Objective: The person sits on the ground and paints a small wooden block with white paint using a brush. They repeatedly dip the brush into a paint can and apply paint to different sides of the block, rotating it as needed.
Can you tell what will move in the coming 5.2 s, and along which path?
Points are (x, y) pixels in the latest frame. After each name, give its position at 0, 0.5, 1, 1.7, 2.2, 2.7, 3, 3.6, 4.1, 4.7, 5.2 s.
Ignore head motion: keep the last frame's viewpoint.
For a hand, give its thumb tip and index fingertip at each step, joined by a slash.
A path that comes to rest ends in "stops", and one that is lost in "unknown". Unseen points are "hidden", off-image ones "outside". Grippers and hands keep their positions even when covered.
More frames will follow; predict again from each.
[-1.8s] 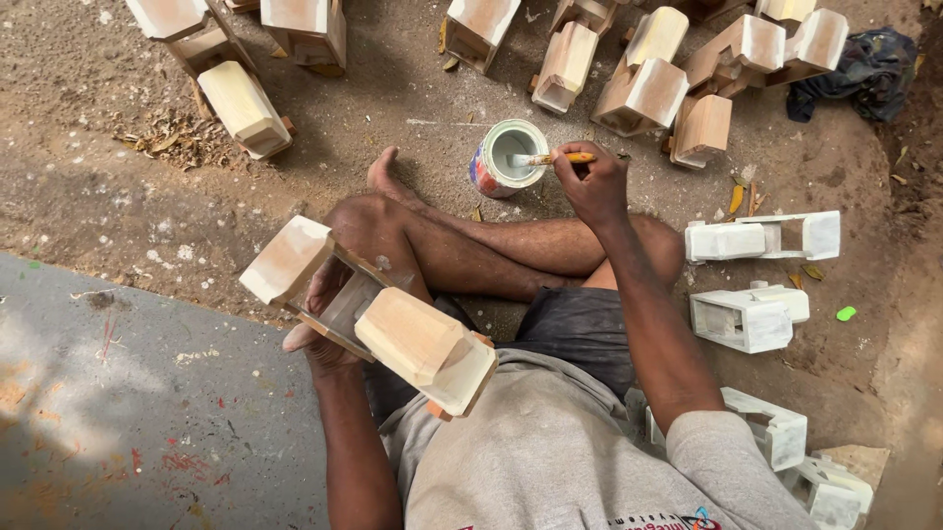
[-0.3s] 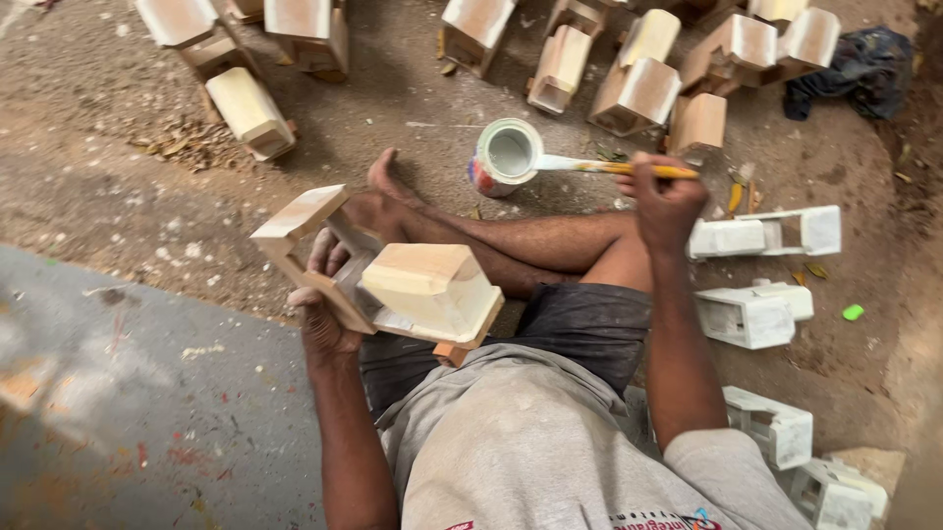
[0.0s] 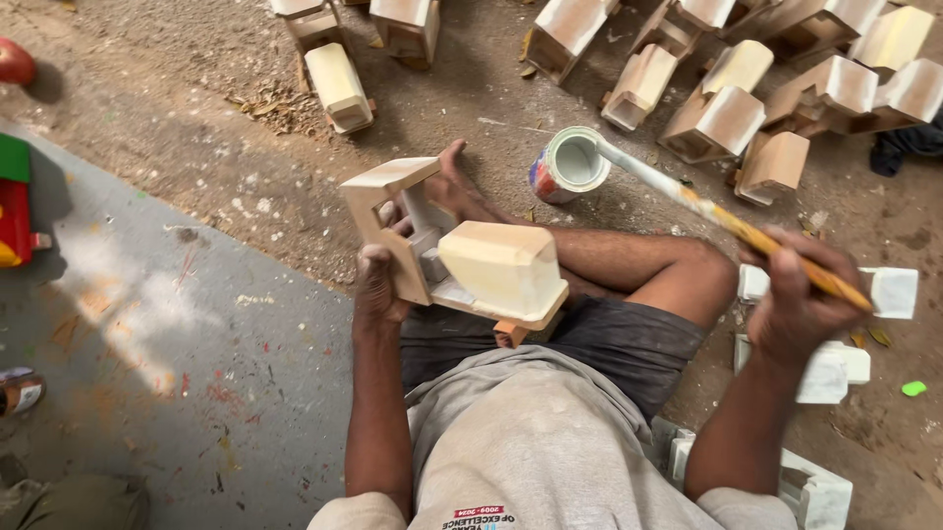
wooden toy truck: (454, 253) (479, 255) (486, 256) (489, 260) (489, 263) (491, 263) stops
yellow-handled paintbrush: (725, 221) (616, 267) (552, 252) (563, 262) (565, 261) (569, 262) (569, 262) (607, 280) (593, 281) (568, 281) (605, 293)
left hand: (374, 254)/(392, 210) (396, 253)/(403, 208) (407, 252)/(409, 196) (414, 255)/(408, 194) (414, 256)/(405, 195) (418, 257)/(407, 197) (418, 261)/(410, 198) (420, 257)/(410, 199) (429, 263)/(424, 192) (425, 256)/(414, 195) (425, 257)/(411, 200)
right hand: (784, 254)/(785, 246) (674, 298)/(678, 286) (570, 282)/(568, 262) (576, 300)/(575, 276) (576, 293)/(578, 271) (574, 292)/(577, 271) (577, 291)/(576, 271) (622, 312)/(628, 297) (605, 307)/(607, 297) (578, 317)/(581, 296) (620, 328)/(626, 315)

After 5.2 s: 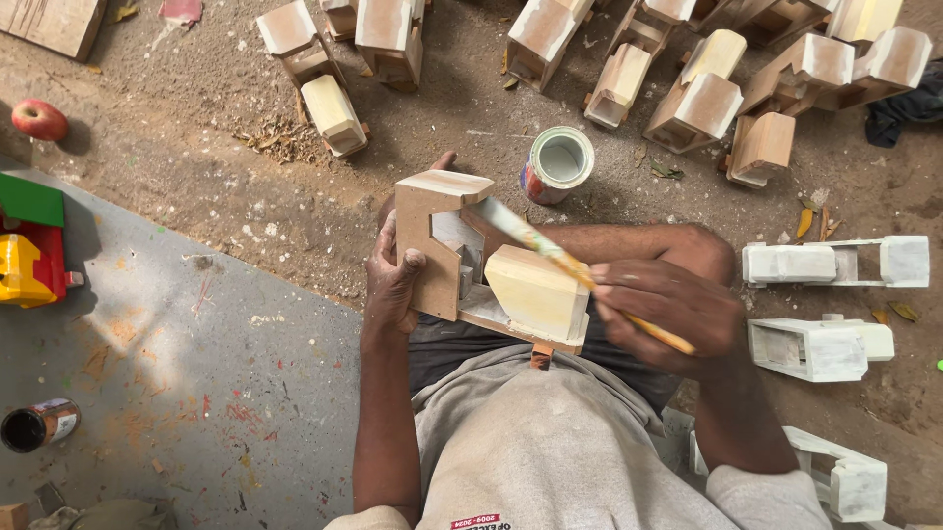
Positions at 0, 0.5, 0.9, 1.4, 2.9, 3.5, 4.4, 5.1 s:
wooden toy truck: (488, 266) (488, 271) (475, 294) (459, 342) (462, 348) (466, 349) (468, 347) (470, 343)
yellow-handled paintbrush: (585, 275) (580, 284) (650, 263) (630, 271) (656, 263) (643, 244) (631, 250) (632, 254)
left hand: (414, 258)/(404, 210) (412, 265)/(408, 209) (381, 271)/(412, 228) (363, 306)/(423, 259) (367, 302)/(434, 270) (376, 302)/(441, 271) (380, 299)/(445, 267) (380, 300)/(445, 263)
right hand: (603, 308)/(607, 294) (603, 309)/(603, 297) (699, 280)/(705, 280) (705, 272)/(706, 263) (739, 242)/(733, 249) (714, 208)/(711, 225) (702, 210)/(700, 219) (701, 213)/(694, 228)

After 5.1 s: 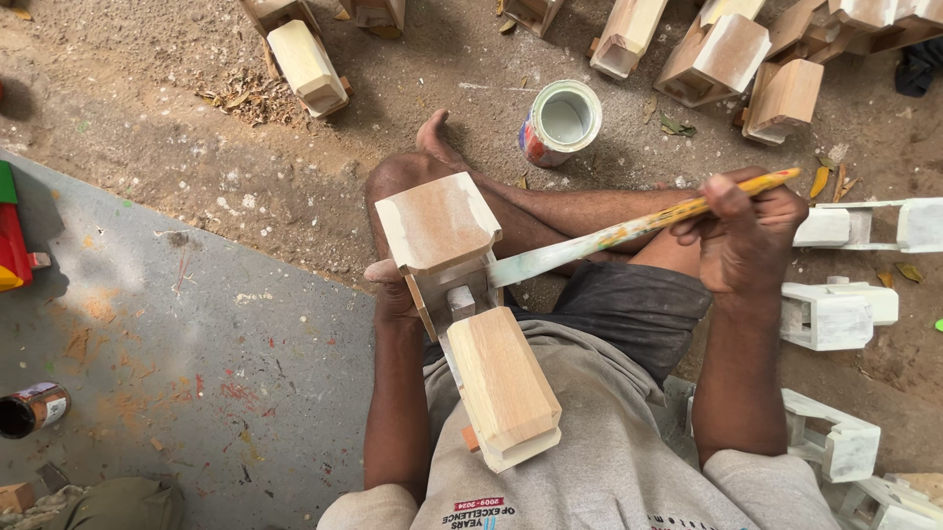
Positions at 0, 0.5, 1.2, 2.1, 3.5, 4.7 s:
wooden toy truck: (469, 315) (468, 307) (439, 293) (432, 292) (450, 284) (452, 282)
yellow-handled paintbrush: (644, 225) (649, 221) (687, 150) (643, 129) (610, 193) (595, 187)
left hand: (373, 275)/(440, 231) (374, 268)/(438, 217) (358, 253)/(414, 218) (356, 241)/(417, 220) (357, 246)/(455, 211) (361, 244)/(436, 193)
right hand: (723, 181)/(713, 197) (724, 183)/(717, 196) (732, 149)/(733, 149) (667, 116)/(670, 121) (691, 185)/(682, 185) (669, 174)/(661, 173)

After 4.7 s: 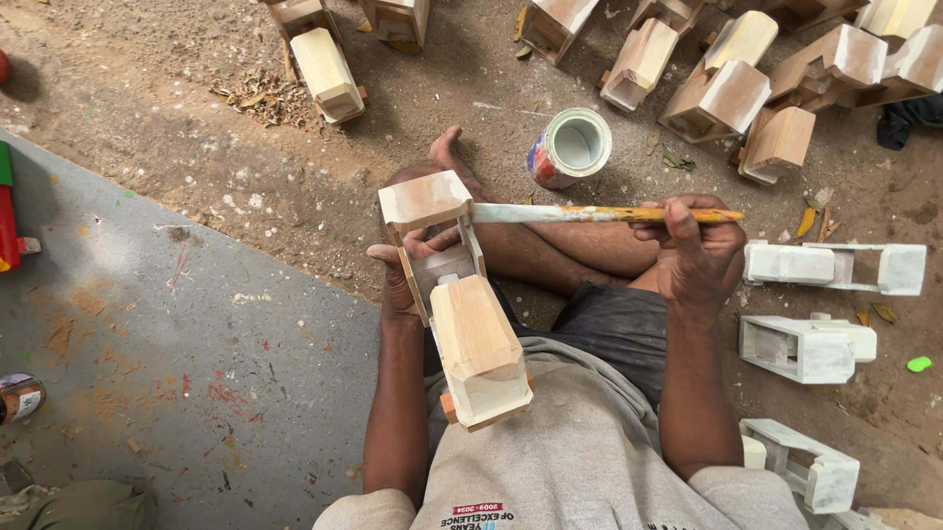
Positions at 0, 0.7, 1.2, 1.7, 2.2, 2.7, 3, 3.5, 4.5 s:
wooden toy truck: (457, 297) (457, 297) (458, 295) (460, 294) (462, 294) (439, 277) (426, 260) stops
left hand: (372, 253)/(445, 208) (371, 254)/(445, 210) (371, 250)/(451, 208) (373, 250)/(451, 211) (375, 250)/(452, 213) (419, 252)/(452, 220) (398, 243)/(461, 234) (417, 238)/(470, 236) (424, 232)/(471, 232)
right hand: (678, 208)/(669, 206) (676, 208)/(668, 206) (682, 218)/(676, 214) (681, 221)/(680, 215) (675, 229)/(676, 222) (687, 231)/(688, 222) (663, 231)/(667, 224) stops

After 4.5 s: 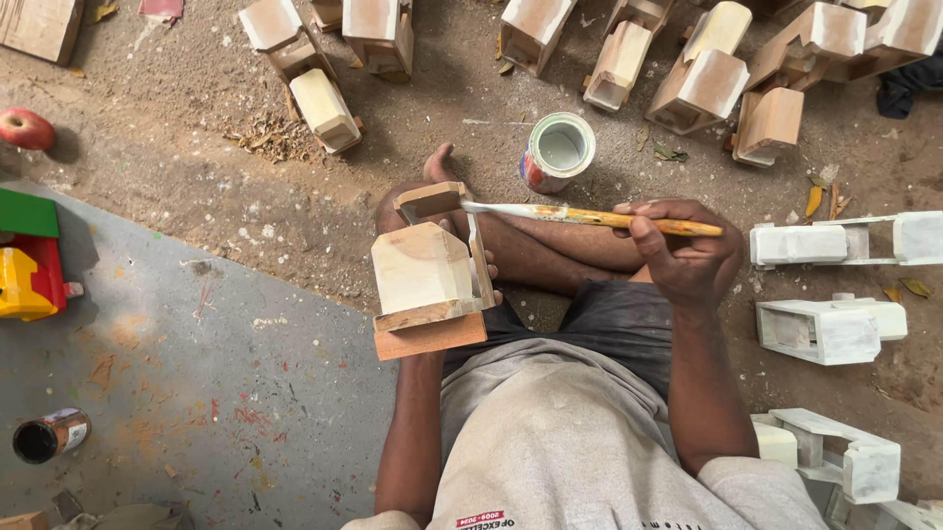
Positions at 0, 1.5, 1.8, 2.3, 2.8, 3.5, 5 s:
wooden toy truck: (430, 271) (441, 278) (445, 284) (448, 288) (450, 288) (443, 285) (447, 292)
yellow-handled paintbrush: (592, 216) (611, 215) (625, 211) (639, 205) (635, 234) (622, 209) (634, 220)
left hand: (419, 245)/(466, 241) (431, 245)/(471, 250) (396, 263)/(459, 240) (403, 256)/(457, 230) stops
right hand: (642, 221)/(646, 214) (665, 221)/(671, 213) (672, 211)/(681, 205) (676, 208)/(685, 198) (668, 241)/(675, 233) (678, 205)/(682, 200) (694, 220)/(697, 217)

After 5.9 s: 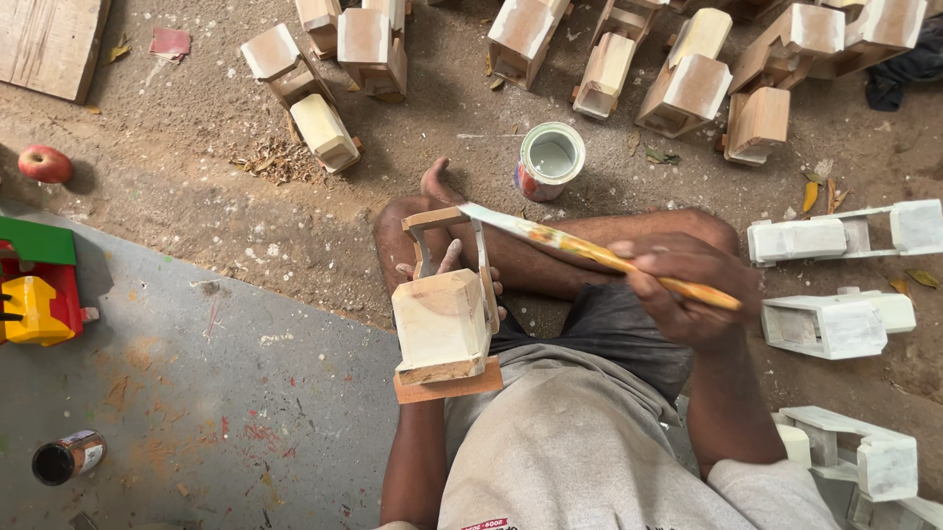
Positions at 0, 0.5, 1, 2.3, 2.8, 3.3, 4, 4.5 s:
wooden toy truck: (445, 303) (435, 297) (436, 327) (407, 308) (395, 316) (390, 313) (401, 308) (405, 295)
yellow-handled paintbrush: (597, 255) (627, 252) (631, 268) (615, 158) (592, 154) (643, 159) (669, 182) (607, 275)
left hand: (414, 276)/(456, 247) (398, 272)/(451, 244) (384, 269)/(444, 232) (356, 266)/(425, 223) (355, 259)/(424, 220) (358, 255)/(426, 217) (358, 252)/(425, 213) (354, 269)/(419, 226)
right hand: (638, 268)/(647, 259) (679, 256)/(686, 249) (697, 273)/(701, 261) (630, 151)/(635, 150) (588, 140)/(598, 141) (667, 144)/(671, 151) (736, 188)/(734, 187) (673, 295)/(675, 279)

